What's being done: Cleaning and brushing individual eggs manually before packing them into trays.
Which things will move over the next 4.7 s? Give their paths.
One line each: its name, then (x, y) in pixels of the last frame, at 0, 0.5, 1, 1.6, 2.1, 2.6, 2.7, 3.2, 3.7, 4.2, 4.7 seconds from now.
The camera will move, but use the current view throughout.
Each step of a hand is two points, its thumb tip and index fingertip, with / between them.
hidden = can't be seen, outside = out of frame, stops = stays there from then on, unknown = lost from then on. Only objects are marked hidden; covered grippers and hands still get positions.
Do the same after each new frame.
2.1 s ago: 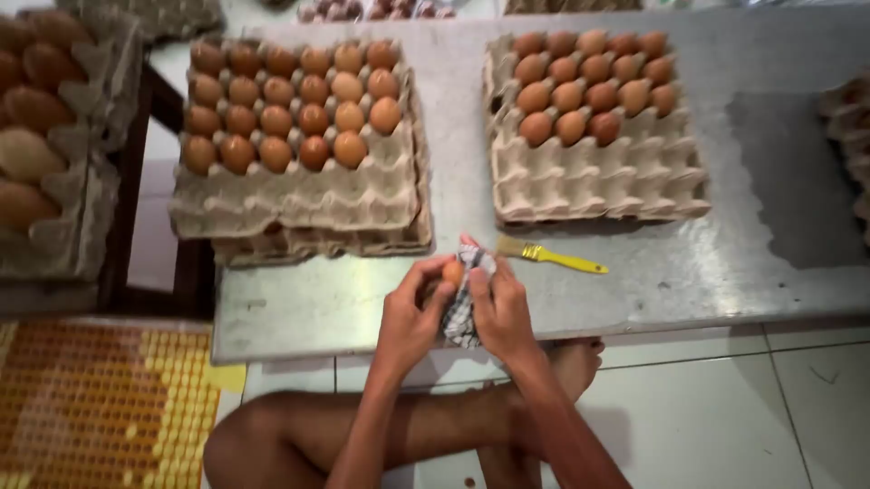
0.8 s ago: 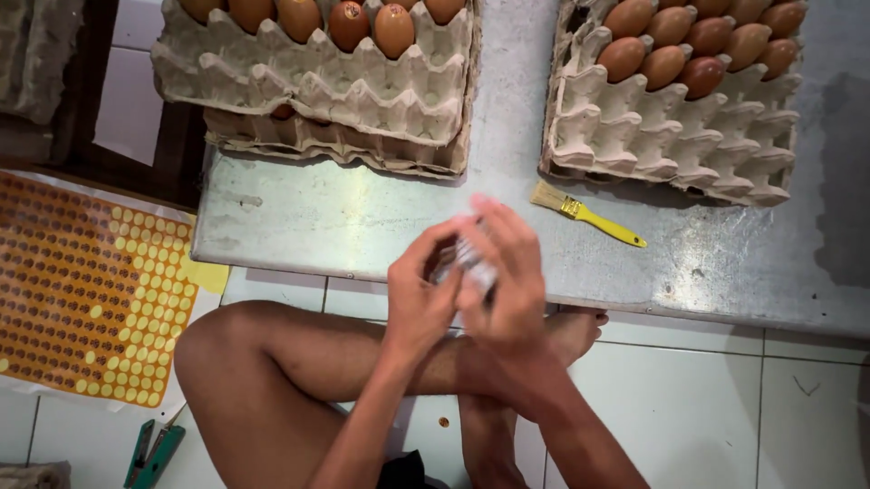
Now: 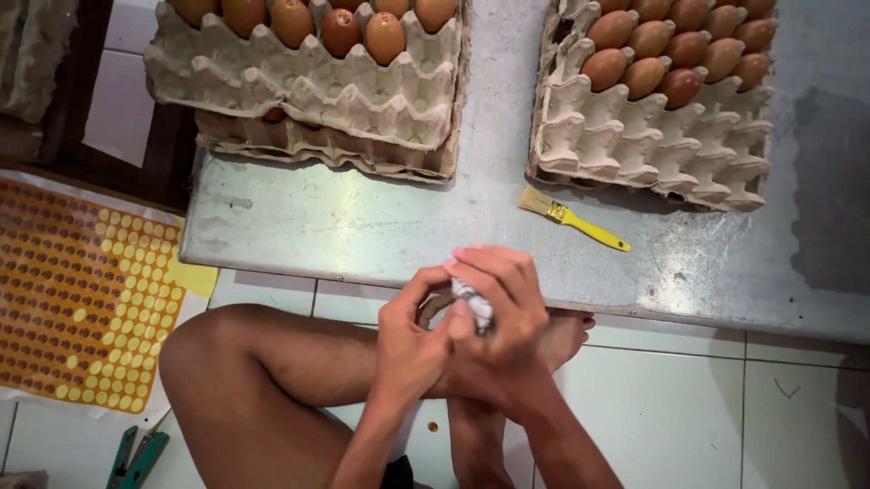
brown egg: hidden hidden (476, 279) (488, 296) (495, 304) (502, 309) (505, 308) (502, 309) (511, 314) (471, 296) (449, 290)
black and white checkered cloth: (470, 302) (486, 293) (502, 279) (517, 287) (509, 298) (539, 299) (544, 300) (532, 309) (555, 305) (579, 276) (533, 277)
left hand: (468, 302)/(466, 274) (477, 303)/(471, 272) (476, 305)/(461, 269) (488, 325)/(492, 272) (491, 327)/(496, 287) (492, 326)/(494, 291) (494, 329)/(497, 289) (502, 326)/(498, 292) (501, 332)/(505, 293) (469, 327)/(451, 255) (453, 313)/(446, 265)
right hand: (457, 289)/(445, 260) (475, 284)/(462, 262) (532, 243)/(496, 260) (519, 306)/(480, 255) (531, 288)/(496, 287) (587, 281)/(514, 296) (568, 288)/(520, 290) (524, 308)/(494, 285) (539, 300)/(523, 296) (590, 244)/(567, 240) (519, 295)/(541, 251)

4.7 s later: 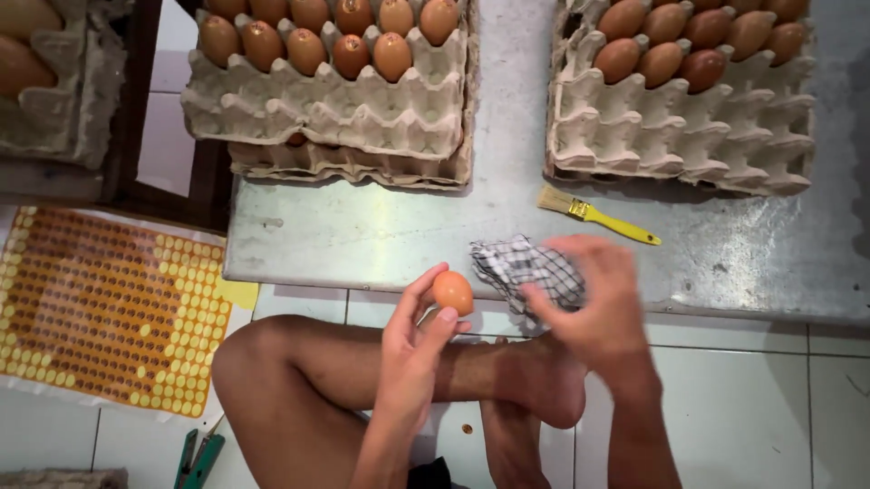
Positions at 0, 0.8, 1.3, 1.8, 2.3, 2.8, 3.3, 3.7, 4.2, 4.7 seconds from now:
brown egg: (453, 292) (461, 305) (462, 263) (491, 227) (483, 234) stops
black and white checkered cloth: (530, 276) (487, 221) stops
yellow-handled paintbrush: (598, 217) (598, 217) (598, 217) (596, 219) (556, 237) (577, 230) (567, 245) (555, 259) (562, 244) (544, 257)
left hand: (456, 315)/(449, 267) (467, 334)/(457, 278) (483, 288)/(455, 237) (496, 246)/(491, 205) (498, 248)/(482, 205) (501, 251)/(488, 204) (499, 252)/(492, 214) (495, 254)/(489, 217) stops
right hand: (527, 293)/(546, 245) (522, 266)/(514, 248) (587, 228)/(591, 200) (623, 246)/(645, 217) (627, 244)/(629, 229) (580, 227)/(595, 219) (563, 245)/(574, 234) (546, 257)/(555, 252) (557, 249)/(548, 259) (540, 260)/(538, 260)

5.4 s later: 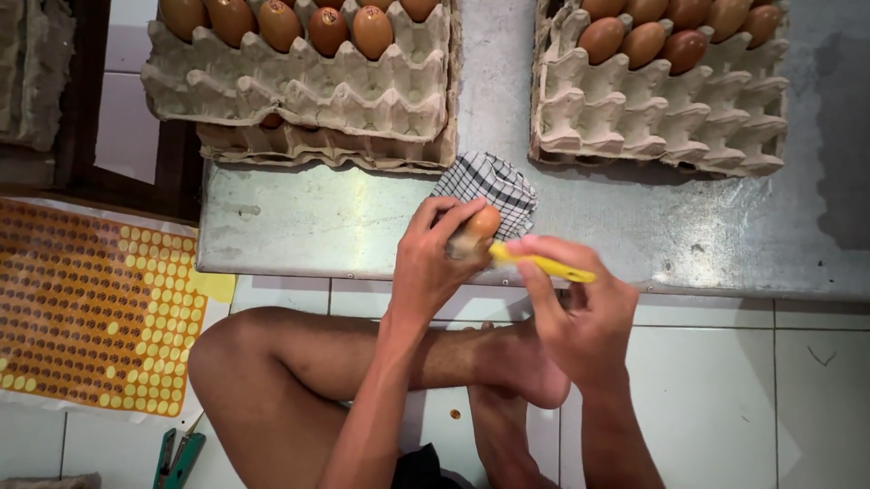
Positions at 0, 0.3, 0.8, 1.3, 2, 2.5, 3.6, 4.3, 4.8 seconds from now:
yellow-handled paintbrush: (521, 258) (542, 239) (574, 230) (573, 230) (573, 233) (564, 245) (570, 245) (575, 238) (578, 233)
left hand: (485, 241)/(480, 200) (483, 238)/(476, 203) (480, 239)/(475, 203) (494, 240)/(481, 199) (488, 242)/(485, 212) (484, 258)/(494, 209) (484, 244)/(495, 207) (488, 244)/(500, 203) (482, 244)/(469, 171)
right hand: (520, 268)/(529, 240) (544, 242)/(548, 233) (576, 234)/(575, 233) (583, 228)/(586, 229) (594, 225)/(603, 221) (595, 232)/(605, 223) (570, 249)/(572, 249) (584, 235)/(583, 237) (588, 232)/(587, 234)

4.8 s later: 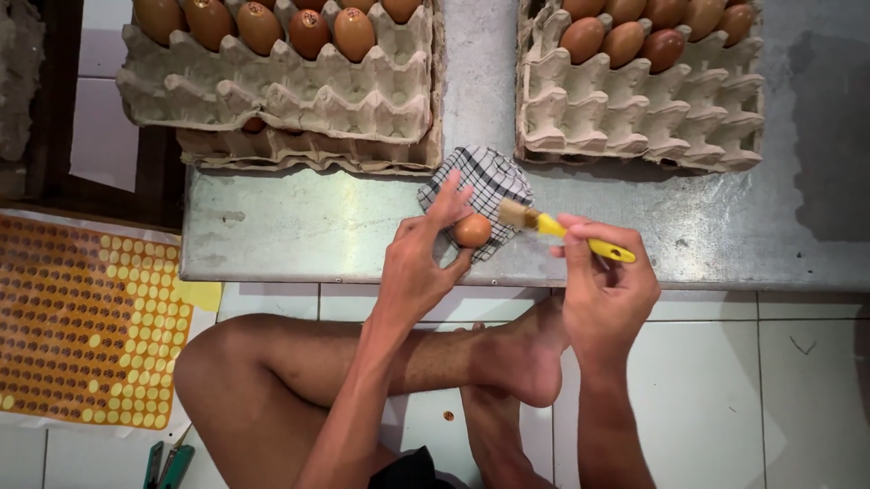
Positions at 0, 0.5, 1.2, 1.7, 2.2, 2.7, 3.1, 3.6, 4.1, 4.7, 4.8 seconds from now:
brown egg: (472, 230) (478, 225) (480, 226) (471, 224) (471, 227) (471, 227) (468, 225) (444, 261) (451, 293) stops
yellow-handled paintbrush: (565, 232) (557, 239) (551, 253) (548, 248) (565, 229) (563, 229) (561, 233) (534, 318) (578, 285) (546, 392) (550, 376)
left hand: (471, 244)/(455, 171) (481, 241)/(476, 190) (479, 245)/(476, 212) (474, 242)/(472, 188) (468, 249)/(472, 207) (466, 245)/(481, 202) (471, 241)/(474, 197) (445, 306)/(439, 231) (436, 325)/(467, 246) (435, 304)/(455, 249) (435, 310)/(455, 254)
right hand: (575, 230)/(574, 232) (561, 238)/(568, 238) (575, 246)/(577, 240) (561, 246)/(566, 238) (574, 229)/(574, 224) (573, 229)/(573, 222) (575, 232)/(579, 226) (534, 360)/(537, 350) (602, 316)/(609, 322) (561, 432)/(567, 423) (588, 426)/(587, 423)

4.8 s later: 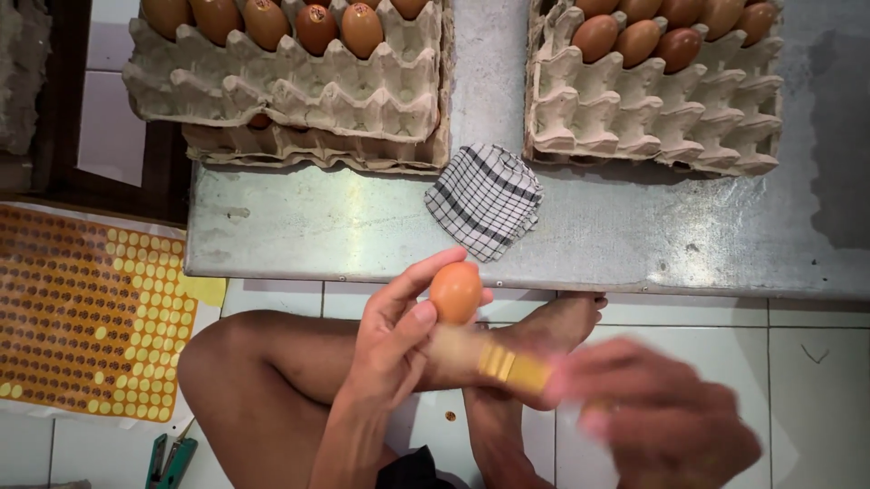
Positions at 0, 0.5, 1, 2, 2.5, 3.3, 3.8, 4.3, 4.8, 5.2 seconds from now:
brown egg: (455, 292) (443, 295) (446, 290) (459, 295) (459, 295) (454, 293) (465, 294) (475, 301) (466, 295) (465, 295)
yellow-handled paintbrush: (555, 382) (588, 320) (537, 397) (561, 379) (604, 321) (554, 375) (570, 404) (603, 343) (598, 337) (584, 375)
left hand: (438, 314)/(458, 256) (438, 314)/(462, 256) (423, 287)/(455, 255) (441, 307)/(457, 256) (454, 311)/(465, 257) (439, 293)/(463, 256) (446, 297)/(466, 259) (465, 315)/(477, 266) (443, 294)/(460, 244) (458, 311)/(472, 261)
right hand: (594, 433)/(593, 431) (594, 391)/(598, 389) (554, 446)/(547, 444) (598, 433)/(589, 429) (611, 378)/(614, 381) (560, 422)/(566, 416) (576, 443)/(584, 420) (626, 395)/(619, 400) (618, 383)/(615, 397) (599, 429)/(604, 417)

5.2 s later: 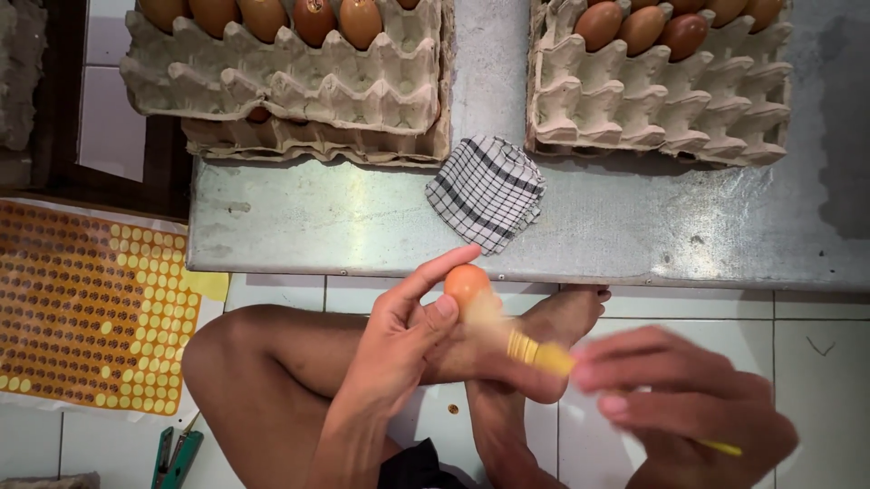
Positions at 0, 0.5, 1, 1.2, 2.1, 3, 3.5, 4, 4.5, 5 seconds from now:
brown egg: (468, 291) (477, 302) (472, 298) (472, 294) (465, 284) (465, 289) (459, 285) (457, 289) (449, 288) (421, 282)
yellow-handled paintbrush: (587, 371) (613, 304) (580, 381) (586, 386) (563, 386) (584, 363) (592, 329) (567, 398) (569, 296) (603, 218)
left hand: (460, 306)/(475, 256) (457, 309)/(480, 268) (466, 320)/(476, 269) (458, 306)/(477, 261) (448, 297)/(463, 247) (440, 287)/(466, 252) (445, 288)/(463, 250) (430, 280)/(465, 252) (424, 278)/(458, 261) (398, 286)/(419, 261)
right hand: (603, 426)/(608, 414) (623, 379)/(624, 376) (621, 437)/(615, 427) (623, 417)/(624, 398) (588, 428)/(588, 408) (620, 413)/(615, 387) (627, 382)/(616, 389) (597, 439)/(600, 419) (592, 315)/(599, 297) (598, 255)/(604, 231)

